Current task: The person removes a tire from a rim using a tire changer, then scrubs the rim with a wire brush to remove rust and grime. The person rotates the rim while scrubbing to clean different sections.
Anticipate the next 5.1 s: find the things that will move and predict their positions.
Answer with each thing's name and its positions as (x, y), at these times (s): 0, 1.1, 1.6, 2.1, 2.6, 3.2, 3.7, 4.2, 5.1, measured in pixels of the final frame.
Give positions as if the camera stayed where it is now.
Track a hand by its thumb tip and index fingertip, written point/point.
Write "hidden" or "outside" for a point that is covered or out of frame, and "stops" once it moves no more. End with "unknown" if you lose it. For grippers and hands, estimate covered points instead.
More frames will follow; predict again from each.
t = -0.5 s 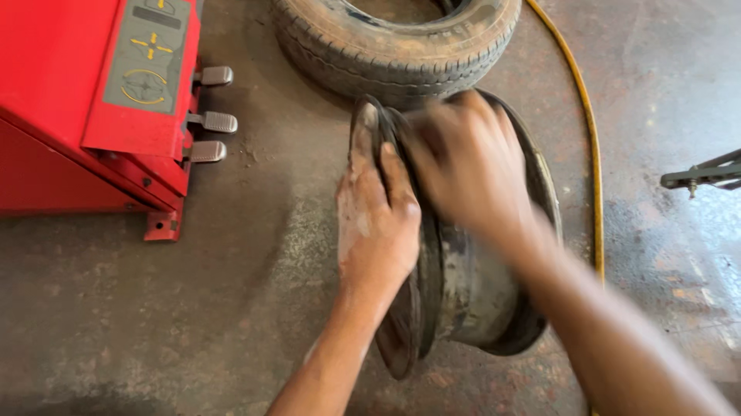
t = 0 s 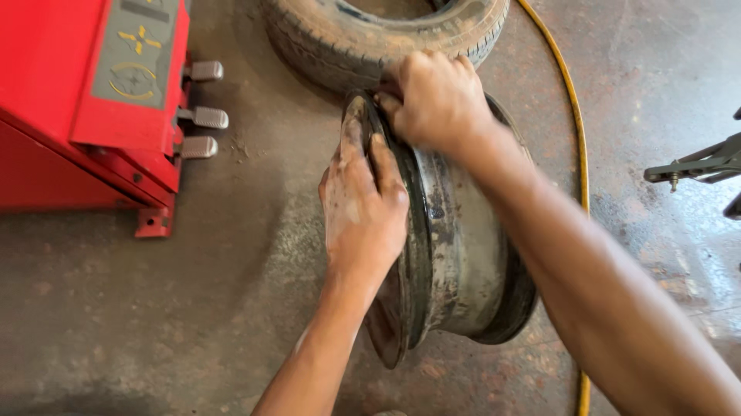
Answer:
grimy steel wheel rim: (442, 231) (503, 259) stops
reddish-brown sandpaper piece: (390, 88) (477, 143) (469, 172) (495, 158) (517, 180) (510, 191) (508, 184) (544, 178) (567, 179)
left hand: (386, 166)/(368, 121) (462, 158)/(466, 127) (458, 170)/(443, 146) (486, 195)/(469, 158) (521, 223)/(482, 185) (520, 239)/(504, 201) (490, 217)/(478, 181) (550, 259)/(516, 176) (532, 231)/(502, 181)
right hand: (386, 107)/(394, 99) (491, 143)/(478, 134) (551, 167)/(505, 147) (535, 186)/(521, 149) (559, 177)/(558, 159) (561, 168)/(546, 142) (550, 169)/(531, 134) (587, 152)/(575, 138) (586, 191)/(601, 163)

